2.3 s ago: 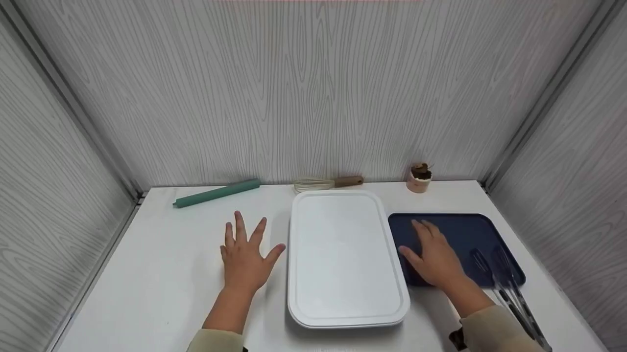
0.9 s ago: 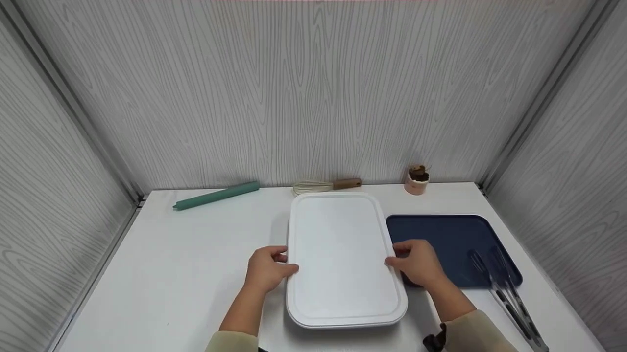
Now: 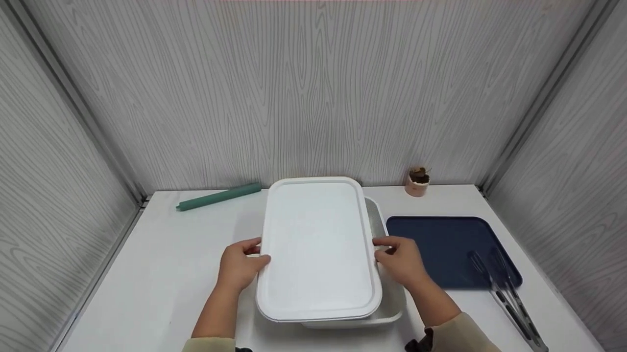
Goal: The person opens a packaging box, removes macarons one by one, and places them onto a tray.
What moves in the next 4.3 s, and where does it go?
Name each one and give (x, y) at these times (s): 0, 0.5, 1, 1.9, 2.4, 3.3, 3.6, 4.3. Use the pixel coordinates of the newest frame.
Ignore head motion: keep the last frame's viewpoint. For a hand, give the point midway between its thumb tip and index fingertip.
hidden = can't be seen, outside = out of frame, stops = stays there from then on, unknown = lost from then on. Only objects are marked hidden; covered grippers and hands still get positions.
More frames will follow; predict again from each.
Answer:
white box lid: (317, 245) (292, 241) (262, 243) (223, 255) (224, 259) stops
left hand: (261, 244) (236, 238) (205, 240) (166, 254) (170, 260) (171, 261) (187, 249) (284, 282)
right hand: (371, 243) (346, 245) (318, 250) (264, 265) (253, 274) (247, 273) (256, 241) (355, 202)

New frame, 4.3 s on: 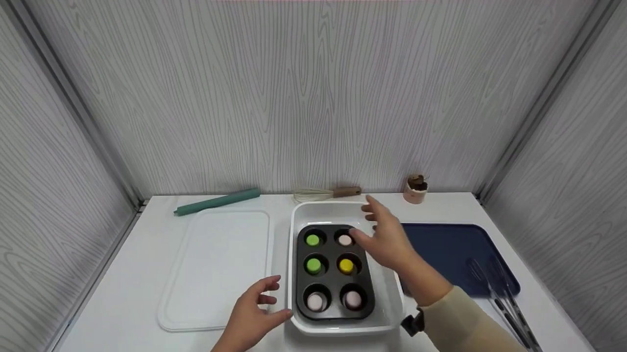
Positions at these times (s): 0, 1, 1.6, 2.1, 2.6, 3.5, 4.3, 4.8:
metal tongs: (504, 303) (504, 303) (506, 297) (496, 287) (484, 264) (409, 258) (365, 282) (355, 293)
left hand: (283, 289) (297, 294) stops
right hand: (356, 209) (503, 279) (505, 297) (495, 284) (482, 263) (415, 262) (374, 286) (364, 293)

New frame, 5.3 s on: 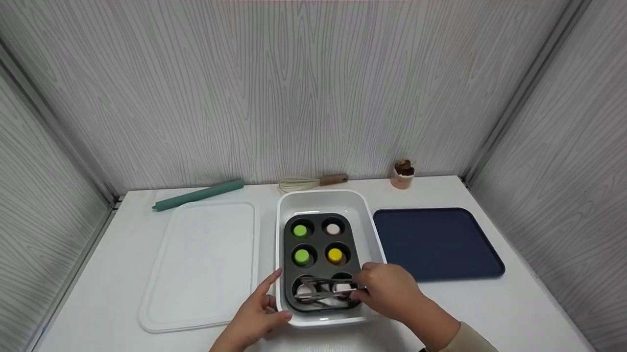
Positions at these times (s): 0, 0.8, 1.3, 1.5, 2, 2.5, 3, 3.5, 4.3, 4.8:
metal tongs: (340, 287) (337, 286) (337, 284) (343, 277) (370, 238) (403, 216) (414, 220) (411, 226) (415, 225) (410, 220)
pale pink macaron: (304, 292) (304, 289) (304, 285) (307, 276) (334, 229) (374, 202) (388, 206) (386, 215) stops
right hand: (352, 286) (349, 286) (349, 282) (353, 276) (381, 240) (410, 221) (420, 226) (417, 233) (420, 232) (417, 227)

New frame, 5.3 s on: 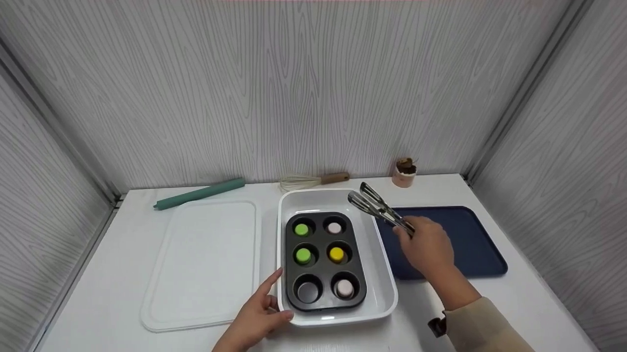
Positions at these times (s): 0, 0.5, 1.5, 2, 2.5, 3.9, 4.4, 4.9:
metal tongs: (386, 213) (357, 230) (334, 254) (333, 256) (331, 256) (386, 222) (430, 211) (445, 215)
green macaron: (303, 254) (303, 254) (303, 254) (303, 254) (303, 255) (355, 209) (403, 197) (420, 201)
right hand: (394, 220) (365, 234) (346, 259) (343, 262) (341, 264) (395, 229) (436, 216) (449, 221)

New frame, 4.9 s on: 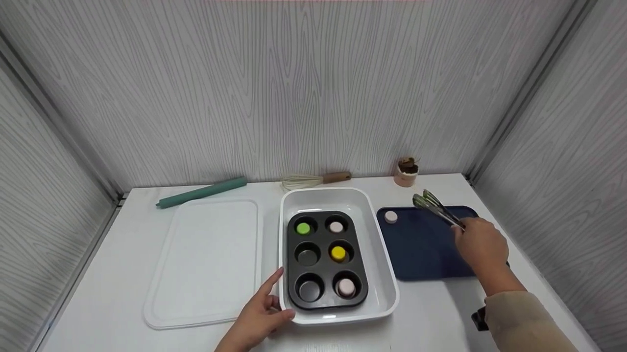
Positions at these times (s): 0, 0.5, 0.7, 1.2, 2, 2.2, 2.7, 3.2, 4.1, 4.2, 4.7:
metal tongs: (447, 215) (451, 224) (451, 224) (449, 225) (441, 220) (435, 216) (412, 208) (381, 201) (339, 214) (338, 217) (331, 227)
green macaron: (422, 200) (430, 211) (429, 211) (428, 212) stops
right hand: (451, 221) (457, 232) (458, 234) (456, 235) (447, 231) (441, 226) (419, 216) (389, 209) (347, 217) (346, 220) (340, 233)

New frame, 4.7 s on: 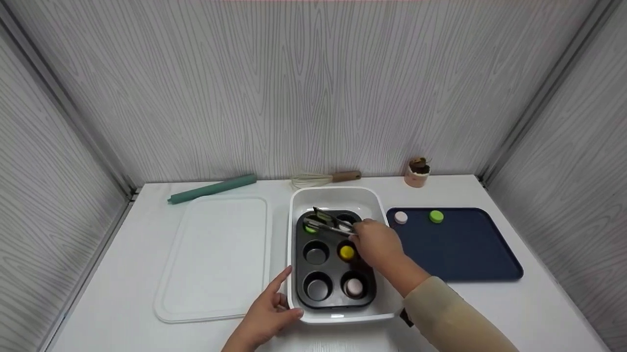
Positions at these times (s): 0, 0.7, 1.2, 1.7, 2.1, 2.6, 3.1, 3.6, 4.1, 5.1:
metal tongs: (340, 227) (338, 228) (337, 229) (336, 229) (338, 226) (362, 209) (416, 195) (460, 190) (492, 195) (500, 224)
green macaron: (312, 227) (312, 227) (312, 227) (312, 225) (314, 221) (335, 200) (389, 181) (434, 172) (469, 178) (478, 209)
right hand: (349, 232) (346, 236) (345, 236) (345, 235) (349, 233) (370, 215) (424, 203) (468, 199) (501, 206) (507, 238)

